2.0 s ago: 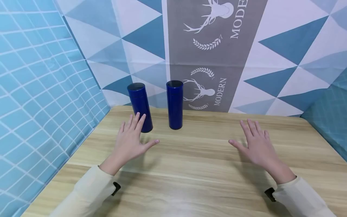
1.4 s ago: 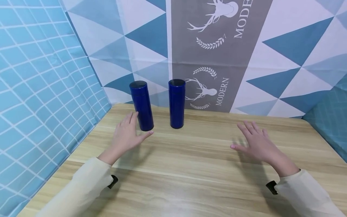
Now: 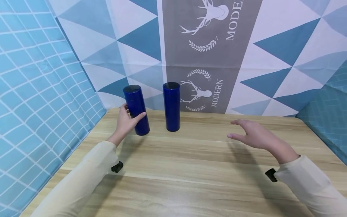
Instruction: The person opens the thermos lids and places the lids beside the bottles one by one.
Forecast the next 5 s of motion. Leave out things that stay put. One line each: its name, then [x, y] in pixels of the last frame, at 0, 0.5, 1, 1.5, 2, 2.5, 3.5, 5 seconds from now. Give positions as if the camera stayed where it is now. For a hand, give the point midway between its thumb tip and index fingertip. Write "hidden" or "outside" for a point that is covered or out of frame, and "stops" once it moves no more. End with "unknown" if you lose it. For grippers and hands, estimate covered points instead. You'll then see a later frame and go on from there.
dark blue thermos bottle: [138, 113] [138, 113] [138, 114] [137, 116] [143, 121] [155, 125] [180, 132] [199, 141]
blue thermos lid with black top: [132, 91] [132, 91] [132, 91] [132, 95] [138, 97] [153, 100] [183, 107] [201, 116]
left hand: [132, 107] [133, 108] [133, 108] [133, 111] [139, 114] [152, 119] [178, 127] [198, 137]
right hand: [227, 130] [225, 128] [221, 117] [222, 111] [220, 108] [216, 109] [208, 111] [194, 116]

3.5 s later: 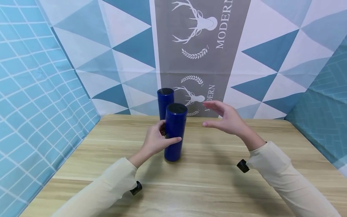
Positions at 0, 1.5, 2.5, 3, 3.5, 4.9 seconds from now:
dark blue thermos bottle: [175, 136] [193, 144] stops
blue thermos lid with black top: [177, 112] [195, 119] stops
left hand: [173, 131] [192, 140] [192, 138] [194, 137] stops
right hand: [201, 114] [187, 120] stops

